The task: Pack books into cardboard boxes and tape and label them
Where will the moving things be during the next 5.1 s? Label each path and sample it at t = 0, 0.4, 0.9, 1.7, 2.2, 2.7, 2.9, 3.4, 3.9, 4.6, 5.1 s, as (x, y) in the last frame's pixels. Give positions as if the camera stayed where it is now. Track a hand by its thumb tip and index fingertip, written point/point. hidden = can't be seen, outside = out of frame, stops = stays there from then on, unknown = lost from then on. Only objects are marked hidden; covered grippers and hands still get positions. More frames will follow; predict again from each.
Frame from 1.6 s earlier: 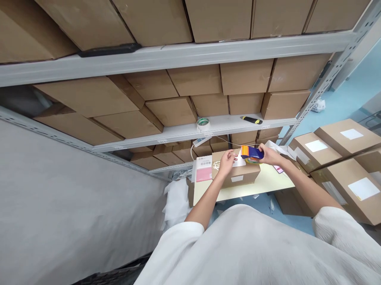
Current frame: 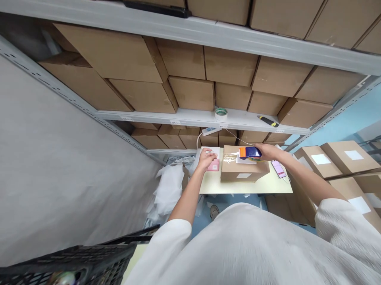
orange and blue tape dispenser: (250, 153) (245, 154) (246, 153) (250, 154) (283, 153) (295, 156) (292, 157) (286, 160) (278, 159) (278, 174) (277, 178)
right hand: (256, 159)/(255, 152) (253, 159)/(252, 152) (253, 160)/(252, 153) (254, 161)/(255, 155) (281, 161)/(285, 155) (297, 163)/(297, 158) (293, 162)/(293, 158) (292, 164)/(287, 159) (270, 159)/(269, 153) (276, 174)/(278, 176) (273, 184)/(273, 180)

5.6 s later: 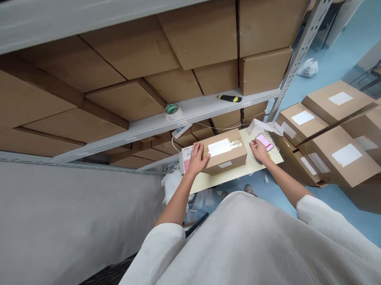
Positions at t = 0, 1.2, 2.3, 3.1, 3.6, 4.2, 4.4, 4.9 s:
orange and blue tape dispenser: (256, 148) (259, 160) stops
left hand: (208, 154)/(204, 144) (209, 163)/(206, 162) (195, 155)/(201, 155) (208, 160)/(207, 154) (215, 172)/(207, 156) (188, 163)/(188, 157) (180, 164)/(177, 160) (186, 166)/(179, 165)
right hand: (250, 143)/(251, 142) (244, 153)/(247, 153) (252, 141)/(247, 141) (242, 146)/(240, 140) (244, 162)/(241, 145) (244, 162)/(244, 140) stops

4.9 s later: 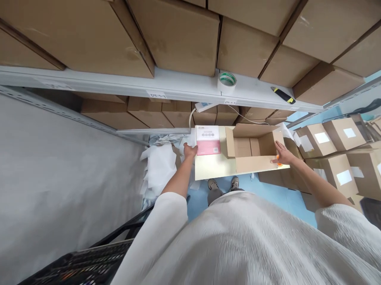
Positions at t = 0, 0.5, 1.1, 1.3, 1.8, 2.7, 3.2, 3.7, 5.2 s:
pink and white book with foam sheet: (208, 140) (208, 141) (209, 140) (208, 140) (193, 129) (256, 141) (254, 147) (254, 147) hidden
left hand: (198, 147)/(188, 143) (201, 148)/(196, 144) (201, 149)/(197, 145) (204, 149)/(197, 143) (189, 144)/(178, 135) (250, 140)/(252, 136) (231, 139)/(231, 131) (247, 161)/(239, 144) (239, 150)/(242, 141)
right hand: (270, 161)/(274, 141) (270, 162)/(274, 141) (269, 161)/(273, 141) (269, 161)/(272, 142) (267, 159)/(268, 141) (266, 160)/(270, 142) (278, 150)/(284, 137) (283, 144)/(278, 136) (267, 151)/(266, 143)

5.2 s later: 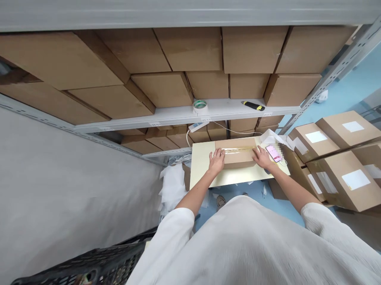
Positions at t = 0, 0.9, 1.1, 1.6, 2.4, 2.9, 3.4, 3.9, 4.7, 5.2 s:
orange and blue tape dispenser: hidden (270, 164) (270, 163) (276, 156) (240, 144) (245, 145) (239, 144) (237, 144) (228, 143) (226, 144)
left hand: (221, 158)/(225, 150) (223, 160)/(225, 150) (223, 159)/(224, 151) (224, 159)/(225, 149) (223, 158)/(225, 150) (232, 140)/(231, 137) (229, 144)/(223, 138) (217, 145)/(210, 141) (210, 150)/(204, 148) (217, 152)/(212, 152)
right hand: (253, 157)/(252, 150) (266, 168)/(267, 167) (264, 168)/(266, 167) (276, 160)/(276, 160) (248, 146)/(244, 145) (250, 148)/(245, 146) (240, 152)/(239, 144) (245, 152)/(242, 145) (235, 150)/(237, 142) (235, 150)/(237, 143)

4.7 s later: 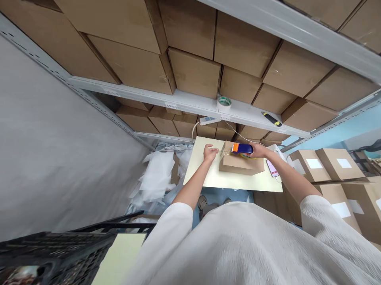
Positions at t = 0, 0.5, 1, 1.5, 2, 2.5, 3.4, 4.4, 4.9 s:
orange and blue tape dispenser: (243, 149) (242, 149) (241, 150) (241, 151) (246, 153) (275, 158) (268, 161) (262, 140) (258, 126)
left hand: (219, 149)/(212, 146) (223, 154)/(219, 151) (223, 155)/(220, 151) (230, 158)/(231, 145) (228, 159)/(229, 146) (226, 158)/(228, 147) (226, 158)/(228, 148) (228, 158)/(231, 148) (228, 160)/(231, 150)
right hand: (245, 156)/(247, 150) (244, 156)/(247, 150) (244, 157)/(246, 151) (246, 159)/(246, 152) (254, 161)/(251, 152) (283, 164)/(279, 158) (275, 167)/(271, 160) unknown

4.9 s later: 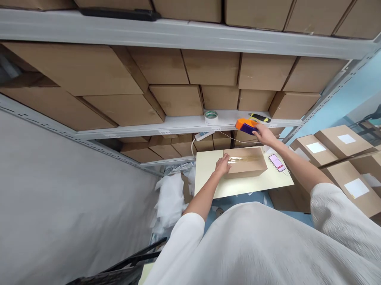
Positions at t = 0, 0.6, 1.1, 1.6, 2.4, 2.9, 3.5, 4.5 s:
orange and blue tape dispenser: (247, 127) (238, 116) stops
left hand: (230, 165)/(231, 155) (229, 165)/(229, 154) (228, 164)/(228, 153) (230, 166)/(232, 158) (230, 165)/(231, 157) (261, 153)/(262, 148) (267, 145)/(267, 141) (264, 146)/(262, 142)
right hand: (253, 132)/(251, 127) (244, 119)/(242, 115) (243, 118)/(240, 112) (242, 165)/(240, 158) (262, 153)/(258, 151) (276, 141)/(275, 141) (270, 144)/(271, 144) (268, 145)/(266, 146)

